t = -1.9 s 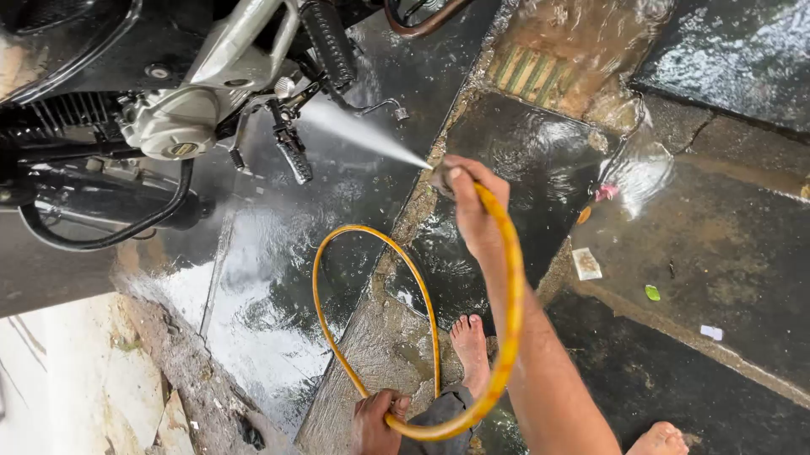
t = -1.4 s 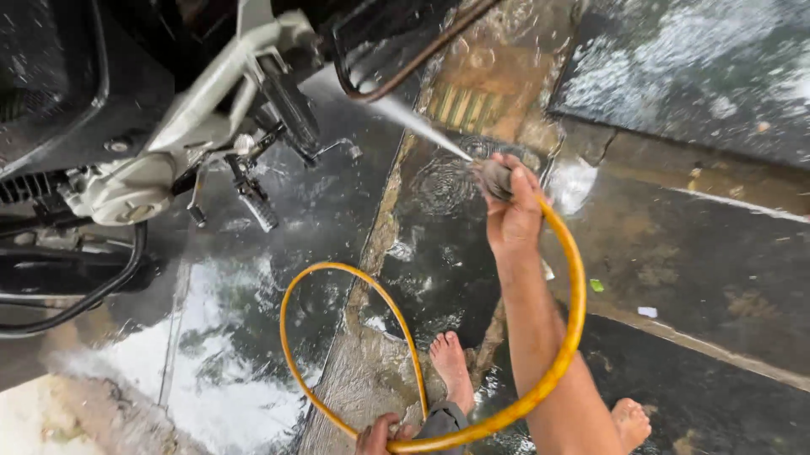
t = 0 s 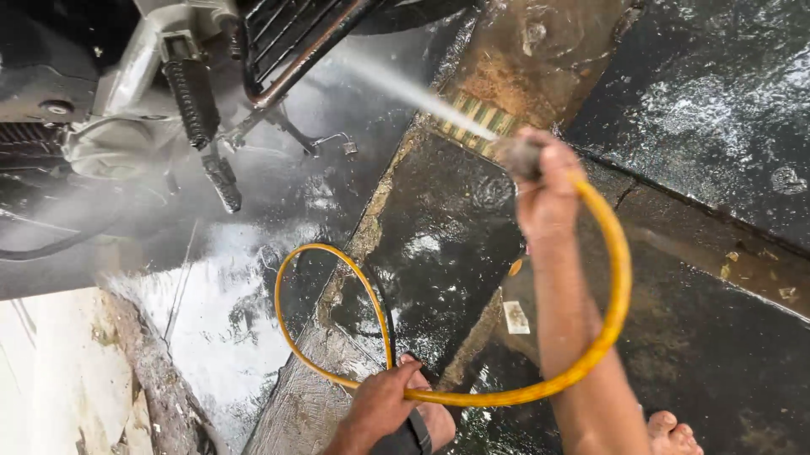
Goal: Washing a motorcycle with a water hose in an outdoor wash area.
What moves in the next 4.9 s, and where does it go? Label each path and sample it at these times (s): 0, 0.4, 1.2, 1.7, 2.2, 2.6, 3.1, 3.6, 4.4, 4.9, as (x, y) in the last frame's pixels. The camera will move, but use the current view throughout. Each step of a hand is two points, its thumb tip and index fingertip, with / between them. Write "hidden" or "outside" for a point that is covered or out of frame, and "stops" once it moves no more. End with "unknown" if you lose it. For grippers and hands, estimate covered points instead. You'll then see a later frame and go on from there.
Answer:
yellow hose with spray nozzle: (597, 350) (648, 364) (569, 355) (474, 363) (425, 386) (375, 394) (323, 396) (205, 439) outside hidden
left hand: (421, 396)/(418, 365) (427, 388)/(419, 344) (423, 376)/(418, 338) (410, 368)/(408, 332) (388, 395)/(378, 365) (365, 418)/(355, 383) (323, 438)/(326, 405) (316, 448)/(319, 420) outside/(323, 409) outside
right hand: (549, 149)/(537, 138) (726, 145)/(712, 129) (555, 150)/(541, 130) (411, 179)/(403, 153) (324, 160)/(310, 132) (174, 157)/(161, 139) (50, 91)/(45, 84) outside unknown

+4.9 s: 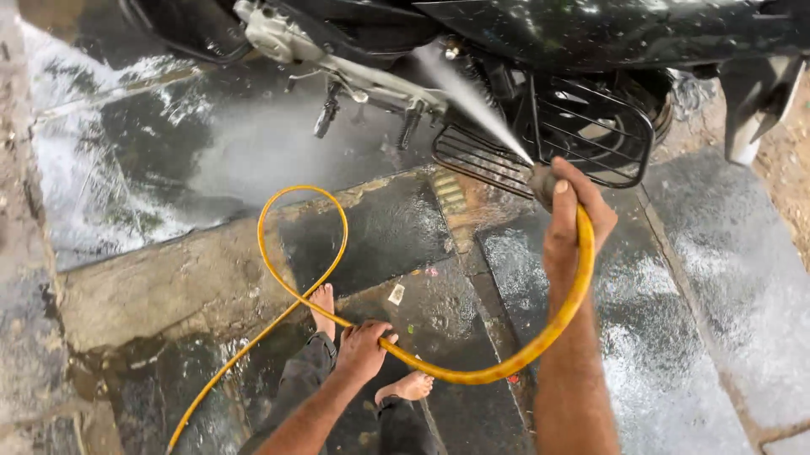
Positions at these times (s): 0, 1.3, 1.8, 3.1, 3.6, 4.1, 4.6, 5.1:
yellow hose with spray nozzle: (538, 345) (450, 274) (477, 307) outside outside outside outside outside
left hand: (394, 337)/(388, 328) (359, 312)/(354, 304) (346, 302)/(345, 292) (357, 440)/(354, 408) outside outside outside (495, 435)/(504, 414)
right hand: (565, 184)/(559, 166) (484, 99)/(475, 89) (593, 122)/(590, 108) unknown

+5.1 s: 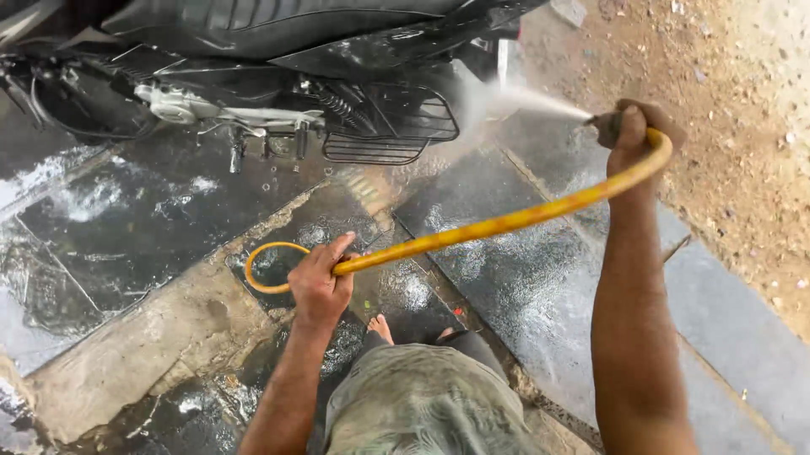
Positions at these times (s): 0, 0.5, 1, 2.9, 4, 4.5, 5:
yellow hose with spray nozzle: (519, 219) (609, 192) (631, 180) outside outside outside outside
left hand: (355, 253)/(349, 235) (467, 219)/(467, 206) (578, 150)/(576, 151) (696, 47)/(681, 47) (711, 44)/(699, 52) outside outside/(649, 7)
right hand: (638, 106)/(620, 106) (644, 92)/(629, 91) (664, 122)/(655, 118) outside outside outside outside

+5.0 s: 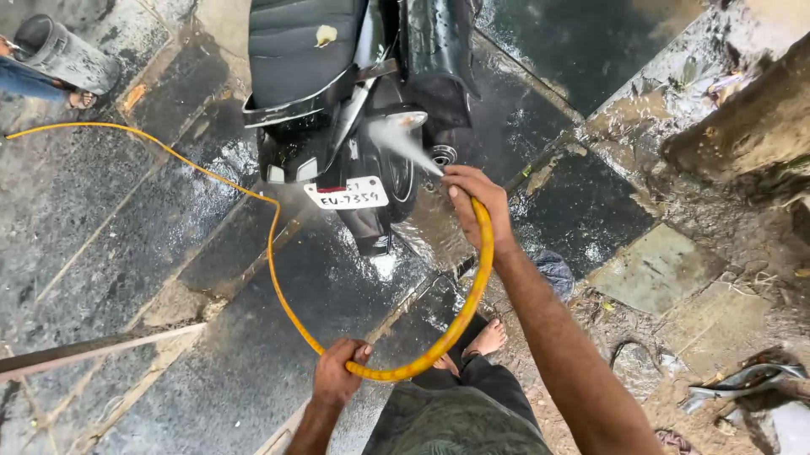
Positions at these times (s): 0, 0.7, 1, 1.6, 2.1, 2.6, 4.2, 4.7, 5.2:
yellow hose with spray nozzle: (458, 326) (402, 334) (413, 323) (425, 263) (430, 222) (447, 219) (438, 207) (430, 205) (428, 239)
left hand: (369, 345)/(364, 346) (340, 364)/(337, 362) (356, 350)/(351, 351) (403, 305)/(399, 312) (420, 266)/(420, 259) (437, 268)/(437, 262) (422, 258)/(416, 245) (423, 255)/(409, 239) (432, 267)/(421, 245)
right hand: (451, 188)/(446, 179) (415, 224)/(410, 216) (416, 221)/(410, 212) (405, 188)/(396, 178) (408, 168)/(404, 166) (412, 162)/(408, 157) (412, 111)/(417, 112) (408, 139)/(408, 138) (408, 198)/(404, 198)

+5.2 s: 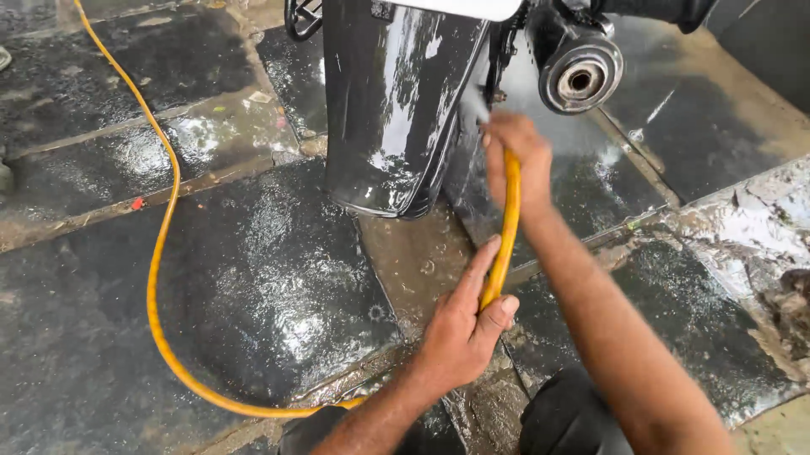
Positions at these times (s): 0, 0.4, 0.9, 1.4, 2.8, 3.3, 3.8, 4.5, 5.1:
yellow hose with spray nozzle: (509, 234) (511, 236) (519, 236) (503, 220) (532, 277) (466, 280) (457, 272) (453, 265) (500, 252)
motorcycle rear wheel: (437, 158) (437, 158) (437, 158) (437, 158) (437, 158) (432, 108) (409, 103) (407, 108) (432, 135)
left hand: (512, 299)/(493, 239) (513, 296)/(501, 242) (514, 301)/(503, 251) (499, 292)/(486, 241) (519, 356)/(516, 300) (416, 164)/(345, 123) (412, 201)/(357, 171) (412, 211)/(356, 184) (425, 197)/(390, 186)
right hand: (491, 135)/(484, 127) (497, 154)/(494, 146) (501, 152)/(501, 141) (482, 132)/(478, 118) (515, 199)/(504, 189) (454, 185)/(455, 174) (451, 180)/(451, 168) (456, 160)/(455, 148) (511, 110)/(510, 105)

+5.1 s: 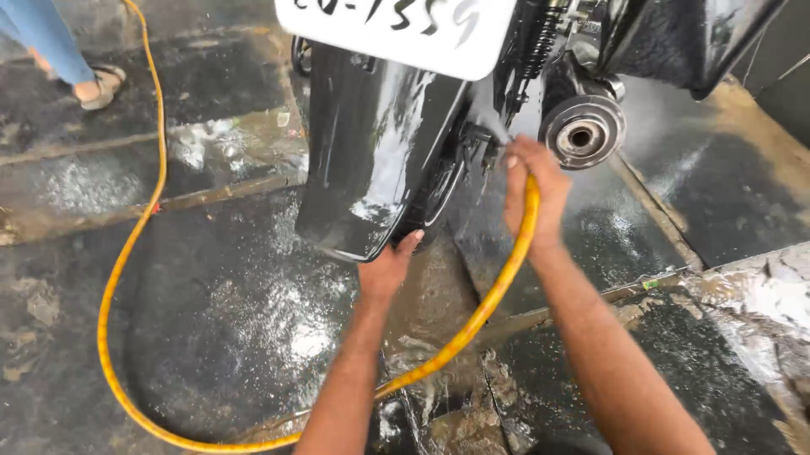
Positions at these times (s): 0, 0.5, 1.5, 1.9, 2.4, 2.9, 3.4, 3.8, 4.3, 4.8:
yellow hose with spray nozzle: (490, 303) (501, 303) (404, 301) (411, 293) (401, 286) (405, 288) (400, 293) (446, 297) (464, 202) (488, 196)
motorcycle rear wheel: (437, 171) (448, 176) (442, 170) (444, 164) (441, 161) (436, 162) (435, 163) (440, 159) (442, 145) (442, 145)
left hand: (422, 233)/(388, 218) (429, 233)/(412, 226) (407, 215)/(375, 186) (401, 219)/(366, 198) (402, 218)/(370, 194) (398, 219)/(364, 203) (405, 221)/(376, 199) (401, 217)/(384, 205) (463, 226)/(462, 220) (481, 251)/(478, 235)
right hand: (514, 156)/(513, 149) (503, 163)/(499, 150) (421, 164)/(424, 145) (425, 154)/(430, 138) (421, 146)/(427, 130) (428, 142)/(429, 118) (457, 162)/(463, 137) (477, 137)/(479, 115) (473, 171)/(484, 116) (477, 175)/(513, 138)

